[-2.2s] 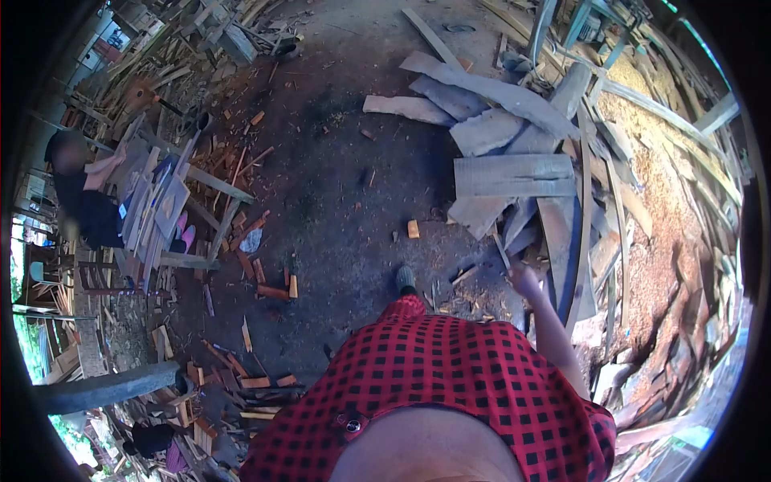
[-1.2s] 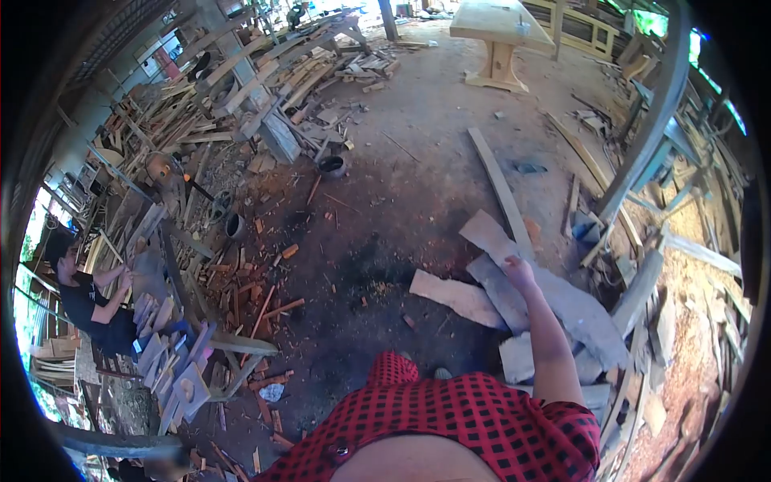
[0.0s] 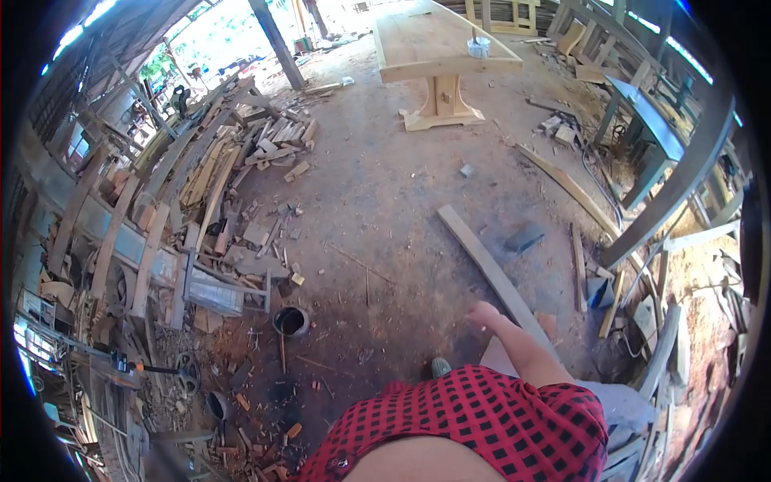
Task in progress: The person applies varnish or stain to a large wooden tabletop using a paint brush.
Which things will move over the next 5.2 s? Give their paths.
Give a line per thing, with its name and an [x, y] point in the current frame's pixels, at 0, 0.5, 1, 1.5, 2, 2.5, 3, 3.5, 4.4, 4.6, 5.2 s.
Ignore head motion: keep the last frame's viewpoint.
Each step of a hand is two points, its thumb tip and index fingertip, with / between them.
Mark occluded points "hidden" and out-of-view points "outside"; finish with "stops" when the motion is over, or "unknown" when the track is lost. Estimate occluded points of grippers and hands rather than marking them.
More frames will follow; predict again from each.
white plastic varnish container: [478, 48] [478, 48] [478, 48] [478, 48] [480, 45] [474, 46] [415, 40] [407, 47] [374, 49] [369, 52] [364, 51]
wooden-handled paint brush: [475, 36] [475, 36] [475, 36] [475, 36] [472, 35] [475, 39] [417, 30] [408, 35] [392, 55] [434, 56] [392, 51]
left hand: [360, 408]/[356, 411] [319, 255]/[318, 255] [349, 22]/[357, 3] [342, 20]/[345, 12] [377, 22]/[382, 20] [419, 31]/[423, 39] [396, 29]/[411, 32] [388, 33]/[402, 35] [363, 40]/[373, 43] [359, 43]/[370, 45] [356, 42]/[366, 46]
right hand: [468, 319]/[471, 319] [458, 269]/[461, 273] [468, 149]/[471, 152] [447, 46]/[453, 43] [456, 40]/[464, 36] [458, 37]/[463, 38] [409, 27]/[413, 28] [406, 22]/[411, 24] [395, 44]/[396, 46] [428, 41]/[431, 43] [392, 43]/[393, 43]

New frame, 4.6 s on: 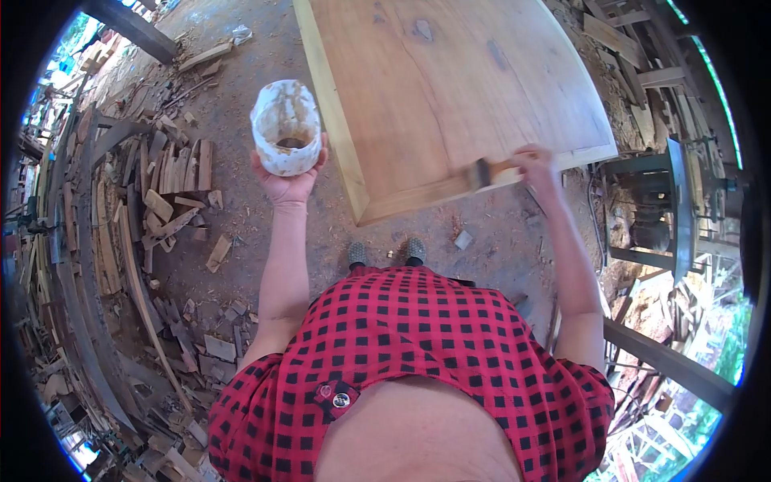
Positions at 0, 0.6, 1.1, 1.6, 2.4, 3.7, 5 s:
white plastic varnish container: [287, 128] [270, 132] [263, 140] [264, 138] [267, 154] [238, 203] [224, 225]
wooden-handled paint brush: [495, 169] [388, 186] [572, 130] [374, 188] [471, 181] [350, 159] [303, 15]
left hand: [252, 155]/[291, 122] [239, 163]/[276, 129] [232, 172]/[265, 137] [237, 167]/[270, 133] [239, 188]/[271, 148] [217, 236]/[237, 198] [212, 262]/[219, 226]
right hand: [515, 159]/[514, 156] [402, 181]/[402, 173] [572, 127]/[574, 126] [398, 188]/[397, 179] [485, 197]/[484, 193] [354, 134]/[351, 133] [314, 12]/[313, 8]

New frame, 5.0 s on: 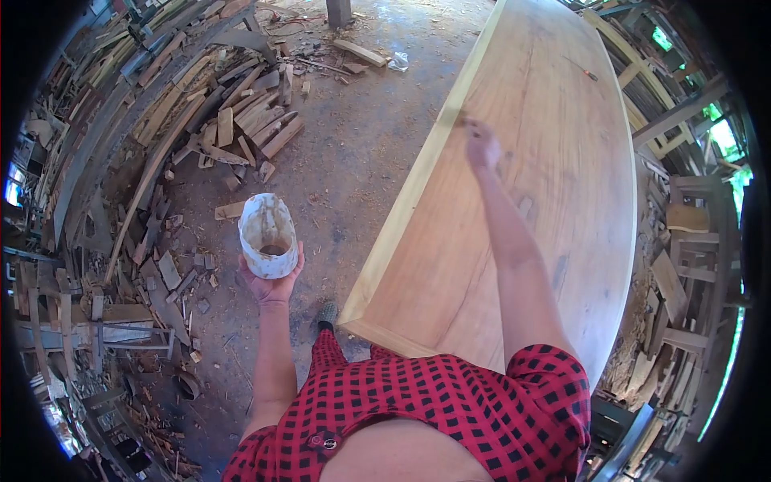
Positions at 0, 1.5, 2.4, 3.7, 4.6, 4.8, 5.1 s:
white plastic varnish container: [269, 235] [305, 219] [299, 225] [249, 227] [278, 242] [306, 251] [353, 254]
wooden-handled paint brush: [461, 120] [419, 223] [523, 226] [331, 310] [374, 322] [419, 347] [572, 386]
left hand: [239, 257]/[265, 230] [269, 242]/[308, 214] [258, 247]/[302, 216] [210, 245]/[258, 219] [233, 258]/[287, 234] [258, 268]/[315, 241] [301, 269]/[355, 239]
right hand: [471, 127]/[473, 122] [442, 235]/[438, 228] [526, 251]/[525, 237] [351, 322]/[353, 318] [391, 338]/[393, 331] [446, 357]/[443, 351] [570, 387]/[567, 384]

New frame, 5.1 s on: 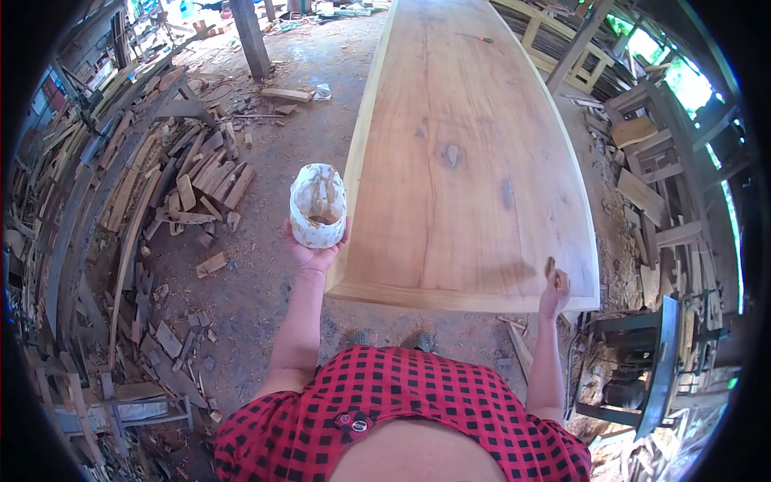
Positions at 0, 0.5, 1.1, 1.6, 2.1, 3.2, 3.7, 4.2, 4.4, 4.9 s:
white plastic varnish container: [318, 206] [315, 208] [324, 206] [350, 205] [381, 206] [446, 203] [448, 203] [455, 199] [451, 203] [426, 197]
wooden-handled paint brush: [551, 270] [366, 285] [512, 277] [458, 278] [525, 299] [538, 291] [603, 289] [536, 259] [507, 265] [609, 269]
left hand: [286, 221]/[318, 201] [283, 226]/[318, 205] [290, 219]/[327, 202] [319, 218]/[354, 201] [353, 217]/[385, 200] [430, 212]/[445, 197] [431, 212]/[447, 198] [438, 210]/[452, 195] [433, 216]/[447, 198] [405, 210]/[420, 193]
right hand: [548, 271]/[546, 270] [385, 288]/[382, 285] [519, 283]/[514, 277] [478, 280]/[475, 278] [519, 313]/[518, 312] [541, 300]/[542, 300] [610, 291]/[607, 291] [536, 273]/[536, 268] [515, 271]/[513, 268] [616, 263]/[614, 264]

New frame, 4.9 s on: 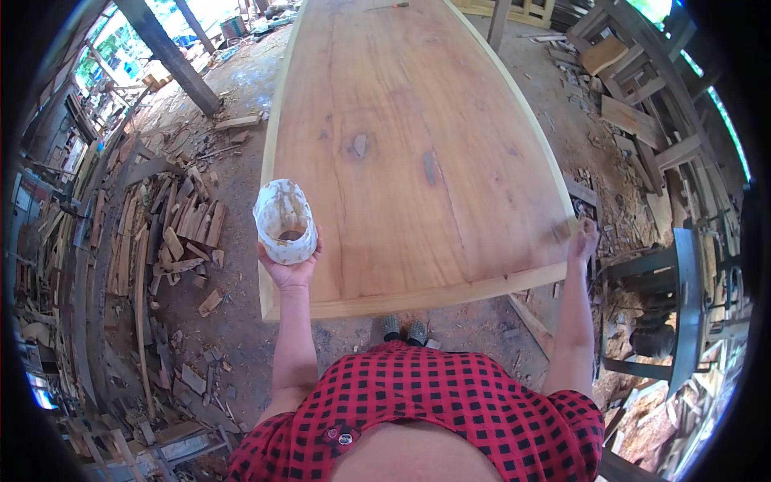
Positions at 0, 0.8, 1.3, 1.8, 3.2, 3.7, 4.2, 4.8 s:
white plastic varnish container: [286, 221] [161, 266] [152, 254] [123, 270] [134, 248] [148, 256] [156, 261] [170, 257]
wooden-handled paint brush: [575, 227] [495, 191] [395, 179] [660, 210] [472, 113] [305, 136] [412, 68] [388, 60]
left hand: [258, 244]/[286, 216] [152, 298]/[165, 258] [139, 288]/[157, 247] [105, 304]/[133, 259] [110, 280]/[144, 239] [123, 288]/[157, 247] [132, 295]/[163, 254] [145, 287]/[178, 250]
right hand: [582, 218]/[581, 219] [509, 199]/[513, 192] [421, 181]/[426, 174] [673, 216]/[676, 207] [501, 116]/[502, 103] [323, 147]/[318, 139] [431, 65]/[433, 61] [398, 70]/[392, 62]

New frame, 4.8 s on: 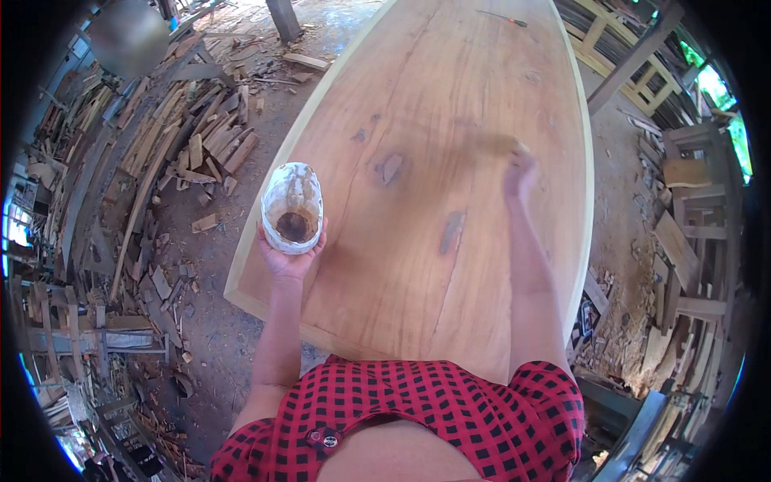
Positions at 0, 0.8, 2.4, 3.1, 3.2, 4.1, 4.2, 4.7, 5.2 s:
white plastic varnish container: [293, 207] [305, 207] [313, 220] [259, 249] [255, 252] [246, 264] [249, 264] [253, 270] [259, 272]
wooden-handled paint brush: [511, 146] [577, 174] [460, 218] [547, 325] [530, 320] [505, 377] [519, 395] [303, 344] [505, 422]
left hand: [258, 223]/[296, 202] [272, 218]/[306, 202] [280, 236]/[316, 213] [230, 266]/[266, 242] [226, 269]/[263, 245] [216, 278]/[254, 258] [218, 278]/[257, 258] [221, 286]/[263, 263] [227, 286]/[270, 266]
right hand: [513, 157]/[513, 149] [582, 175]/[583, 172] [463, 238]/[463, 233] [550, 321]/[552, 319] [531, 321]/[532, 318] [506, 380]/[506, 378] [515, 393]/[516, 391] [318, 361]/[317, 355] [505, 422]/[507, 419]

